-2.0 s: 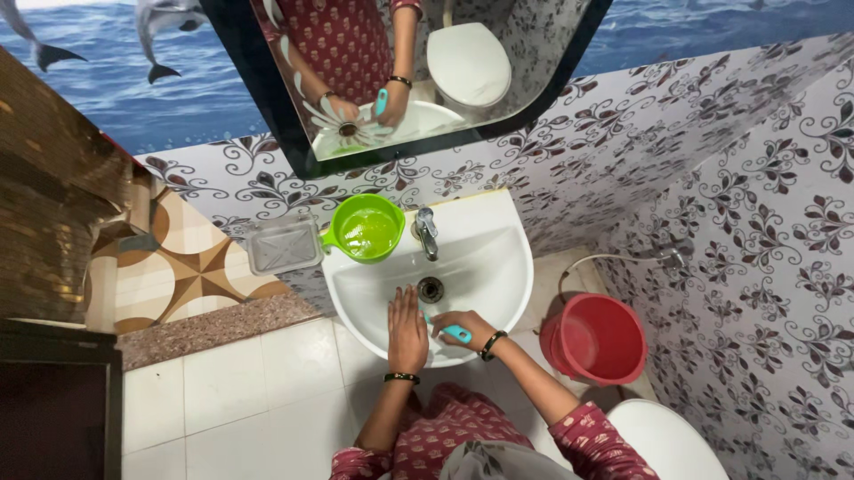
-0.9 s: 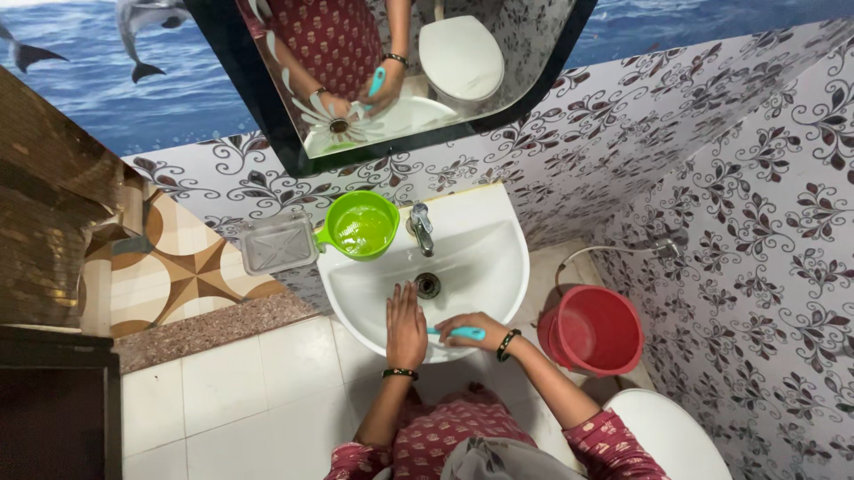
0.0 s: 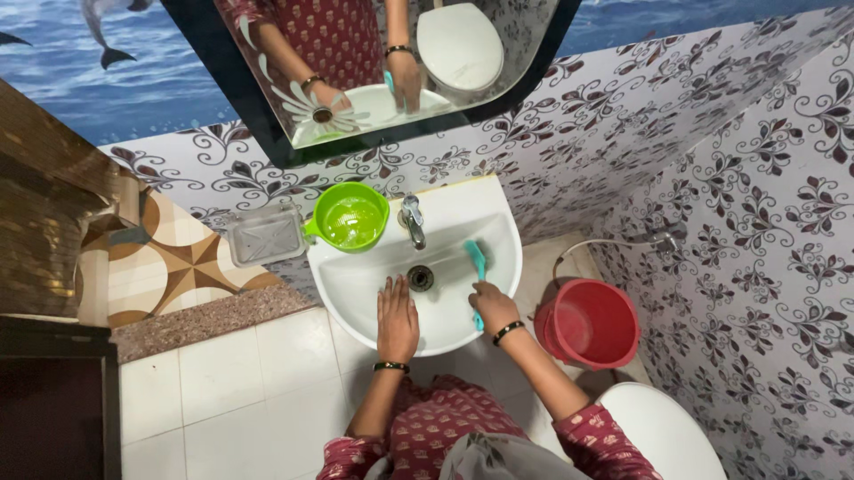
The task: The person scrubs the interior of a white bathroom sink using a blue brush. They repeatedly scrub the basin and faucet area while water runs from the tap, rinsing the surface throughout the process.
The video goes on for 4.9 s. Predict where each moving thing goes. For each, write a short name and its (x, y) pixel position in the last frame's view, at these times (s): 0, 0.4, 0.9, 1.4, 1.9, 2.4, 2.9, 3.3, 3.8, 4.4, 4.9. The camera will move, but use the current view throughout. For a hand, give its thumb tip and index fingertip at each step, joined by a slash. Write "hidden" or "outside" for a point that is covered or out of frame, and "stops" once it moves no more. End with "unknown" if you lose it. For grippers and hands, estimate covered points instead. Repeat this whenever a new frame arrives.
turquoise scrub brush: (479, 281) (473, 287) (437, 319) (475, 294) (465, 294) (411, 212) (413, 202) (465, 272) (479, 290) (414, 299) (422, 305)
left hand: (410, 302)/(404, 277) (411, 302)/(404, 277) (408, 300)/(399, 275) (389, 297)/(379, 275) (388, 295)/(377, 272) (388, 265)/(368, 248) (384, 258)/(366, 242) (366, 286)/(348, 267) (376, 294)/(360, 271) (381, 294)/(365, 273) (385, 292)/(369, 271)
right hand: (472, 302)/(472, 298) (467, 312)/(464, 307) (434, 329)/(430, 323) (479, 295)/(475, 296) (476, 301)/(468, 295) (428, 227)/(417, 224) (430, 215)/(420, 210) (483, 284)/(474, 283) (487, 288)/(482, 290) (432, 315)/(426, 310) (433, 317)/(427, 314)

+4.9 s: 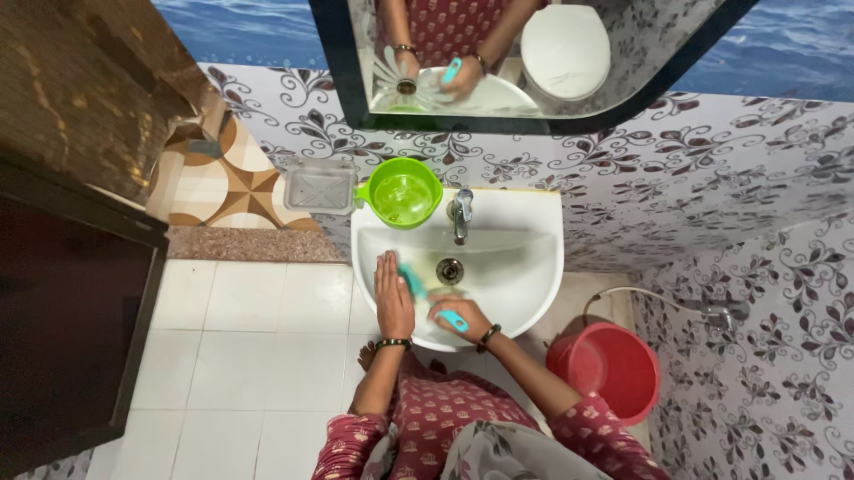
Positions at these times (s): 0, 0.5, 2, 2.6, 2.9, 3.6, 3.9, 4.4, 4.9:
turquoise scrub brush: (432, 300) (479, 293) (491, 307) (503, 293) (501, 290) (432, 298) (489, 282) (472, 289) (461, 315)
left hand: (399, 276)/(390, 251) (421, 284)/(410, 259) (438, 294)/(432, 267) (434, 292)/(427, 266) (432, 292)/(425, 266) (418, 288)/(412, 261) (415, 288)/(407, 261) (418, 288)/(411, 259) (421, 288)/(415, 261)
right hand: (440, 315)/(435, 311) (472, 313)/(469, 309) (479, 322)/(481, 318) (485, 309)/(487, 306) (487, 307)/(488, 303) (439, 315)/(433, 304) (492, 305)/(489, 297) (468, 310)/(464, 299) (467, 336)/(461, 326)

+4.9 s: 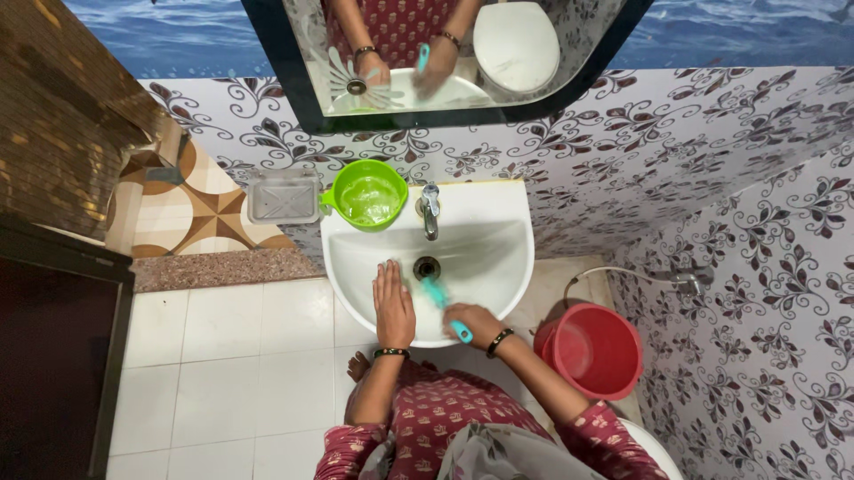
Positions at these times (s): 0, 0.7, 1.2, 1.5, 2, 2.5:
turquoise scrub brush: (446, 309) (469, 300) (445, 323) (452, 310) (449, 319) (471, 287)
right hand: (453, 329)/(447, 320) (467, 319)/(462, 314) (452, 332)/(448, 326) (460, 329)/(452, 321) (457, 327)/(452, 320) (455, 309)/(458, 303)

